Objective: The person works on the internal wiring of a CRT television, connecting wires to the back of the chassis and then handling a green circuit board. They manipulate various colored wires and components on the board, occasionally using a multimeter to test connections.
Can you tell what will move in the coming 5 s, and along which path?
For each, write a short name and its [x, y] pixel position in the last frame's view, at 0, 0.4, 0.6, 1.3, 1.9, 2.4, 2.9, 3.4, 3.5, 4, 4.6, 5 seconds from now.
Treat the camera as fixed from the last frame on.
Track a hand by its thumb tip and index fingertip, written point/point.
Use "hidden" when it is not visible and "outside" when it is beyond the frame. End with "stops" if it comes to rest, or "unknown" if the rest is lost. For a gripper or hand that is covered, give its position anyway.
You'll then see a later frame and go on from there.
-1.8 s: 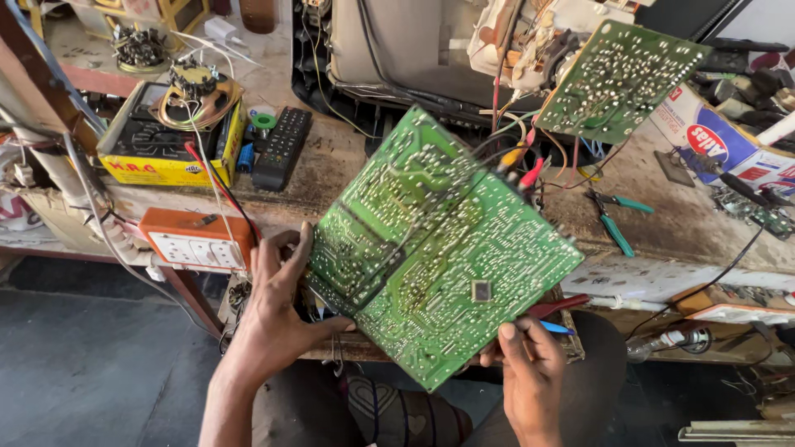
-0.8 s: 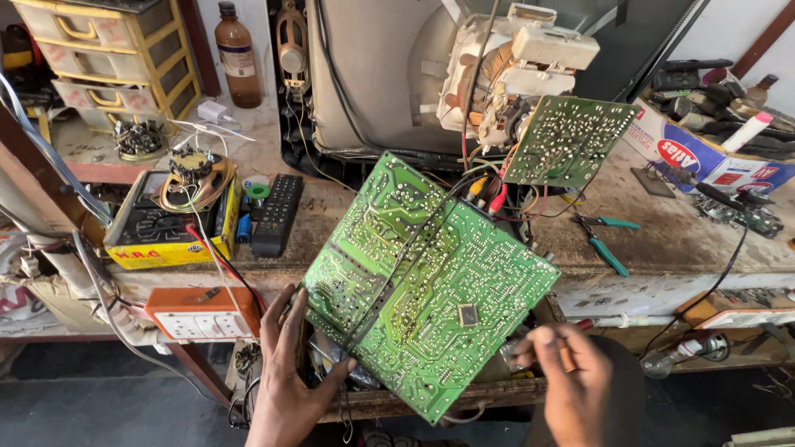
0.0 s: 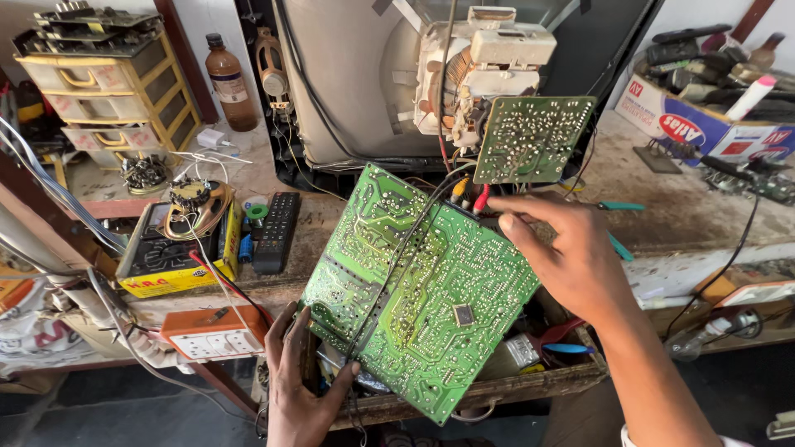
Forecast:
large green circuit board: [420, 291] [416, 290] [419, 292] [418, 289] [417, 285] [412, 263] [417, 263] [409, 260] stops
left hand: [356, 365]/[306, 308] [354, 364]/[307, 307] [354, 365]/[310, 309] [357, 362]/[311, 308] [355, 361]/[309, 307] [416, 413]/[404, 402] [438, 412]/[435, 405] [434, 411]/[433, 404] stops
right hand: [503, 220]/[495, 201] [485, 211]/[484, 202] [486, 209]/[488, 203] [480, 206]/[494, 200] [500, 210]/[503, 202] [531, 304]/[535, 291] [499, 337]/[499, 328] [490, 342]/[495, 330] [491, 342]/[495, 329] [486, 342]/[492, 331] stops

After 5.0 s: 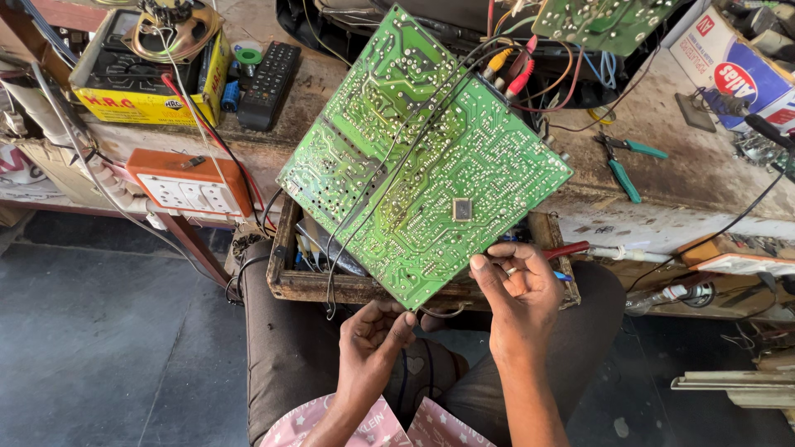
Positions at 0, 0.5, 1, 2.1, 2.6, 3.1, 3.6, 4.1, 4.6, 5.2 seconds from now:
right hand: [477, 263]/[490, 253] [478, 261]/[492, 254] [478, 261]/[492, 256] [484, 262]/[501, 245] [481, 262]/[494, 243] [465, 261]/[491, 238] [460, 269]/[486, 238] [452, 266]/[485, 237] [446, 269]/[487, 235] [446, 272]/[487, 236]

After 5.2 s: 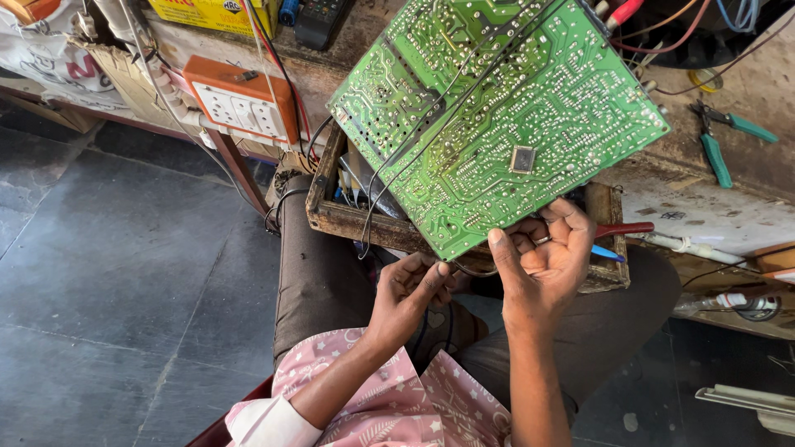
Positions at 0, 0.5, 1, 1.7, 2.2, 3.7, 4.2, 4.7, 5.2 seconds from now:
large green circuit board: [487, 102] [485, 104] [483, 104] [484, 110] [485, 111] [500, 123] [511, 107] stops
small oval speaker: hidden hidden hidden hidden hidden outside outside [361, 111] [572, 260]
left hand: [443, 267]/[450, 275] [443, 268]/[448, 271] [444, 268]/[446, 268] [437, 265]/[442, 246] [439, 264]/[451, 249] outside outside [368, 150]/[351, 52] [579, 289]/[577, 243]
right hand: [496, 233]/[549, 200] [497, 233]/[555, 202] [498, 233]/[554, 203] [498, 238]/[556, 212] [498, 238]/[555, 212] [522, 246]/[563, 220] [537, 248]/[576, 223] [593, 313]/[665, 286] [648, 323]/[694, 318]

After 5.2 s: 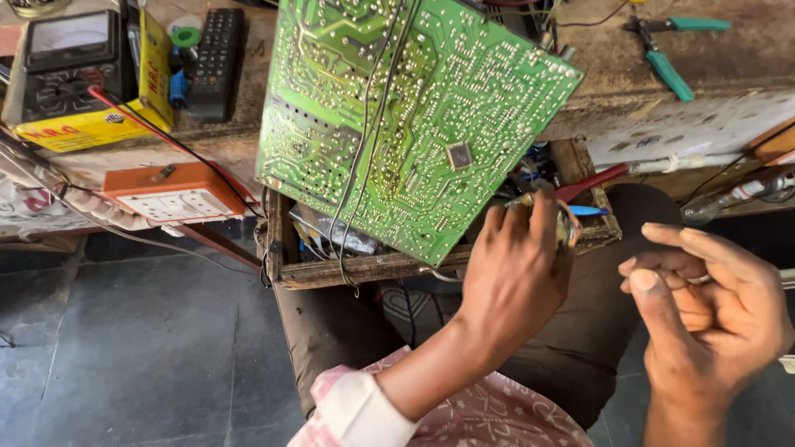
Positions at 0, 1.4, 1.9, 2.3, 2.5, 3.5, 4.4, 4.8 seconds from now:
small oval speaker: [549, 221] [518, 231] stops
black power cord with plug: hidden [271, 269] [246, 428] [236, 401] [271, 388] [229, 283] [222, 219] [221, 223]
left hand: [562, 253]/[544, 207] [252, 263]/[266, 273] [314, 395]/[312, 399] [291, 399]/[299, 386] [282, 389]/[275, 366] [197, 296]/[195, 265] [211, 233]/[207, 249] [217, 228]/[203, 246]
right hand: [643, 270]/[691, 250] [382, 394]/[374, 381] [342, 384]/[327, 350] [353, 414]/[352, 401] [333, 420]/[331, 403] [343, 442]/[333, 431] [334, 432]/[321, 407] [359, 398]/[344, 375]

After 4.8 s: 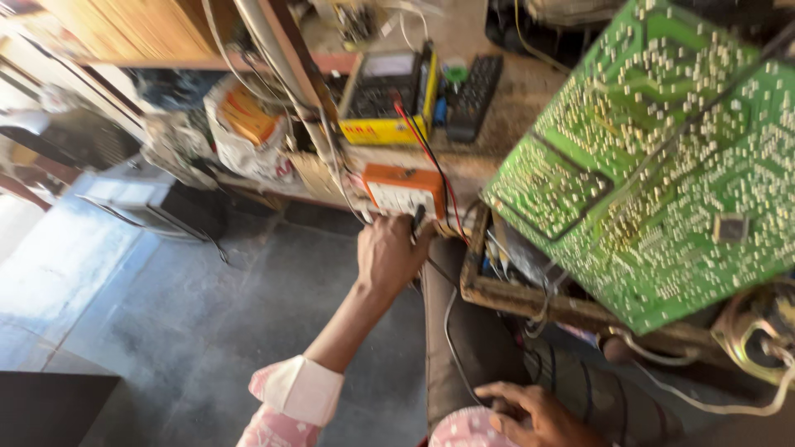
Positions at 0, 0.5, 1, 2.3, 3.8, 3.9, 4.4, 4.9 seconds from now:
white speaker wire: [720, 409] [720, 409] [720, 409] [720, 409] [729, 383] [715, 389] [677, 368] [642, 367]
left hand: [428, 223]/[410, 234] [448, 226]/[432, 238] [547, 357]/[528, 354] [524, 309]/[524, 298] [587, 322]/[575, 277] [587, 323]/[570, 284] [590, 320]/[602, 321] [646, 330]/[650, 324]
right hand: [494, 421]/[481, 392] [526, 406]/[513, 383] [601, 417]/[587, 402] [576, 420]/[566, 406] [657, 389]/[676, 367] [650, 391]/[661, 381] [710, 393]/[700, 381] [653, 388]/[639, 374]

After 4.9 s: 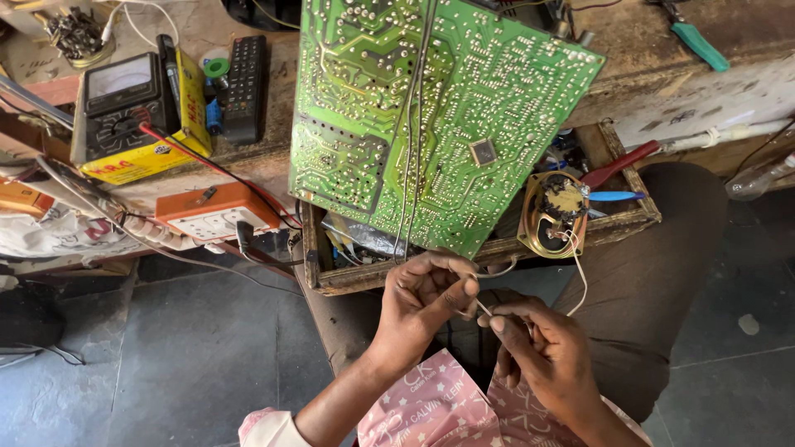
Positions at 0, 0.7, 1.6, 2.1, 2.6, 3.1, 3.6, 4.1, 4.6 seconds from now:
white speaker wire: [487, 310] [510, 296] [546, 314] [545, 300] [546, 300] [545, 286] [544, 281] [536, 289] [539, 297]
left hand: [468, 283]/[472, 275] [492, 284]/[490, 284] [499, 296]/[495, 298] [499, 296]/[494, 297] [499, 295]/[495, 295] [498, 296]/[495, 297] [498, 297]/[494, 296] [495, 295]/[492, 295] [491, 282]/[490, 281]
right hand: [501, 324]/[490, 316] [529, 301]/[522, 285] [580, 252]/[588, 233] [578, 250]/[583, 229] [581, 242]/[587, 228] [576, 249]/[581, 224] [578, 245]/[578, 234] [559, 244]/[564, 231] [577, 249]/[588, 239]

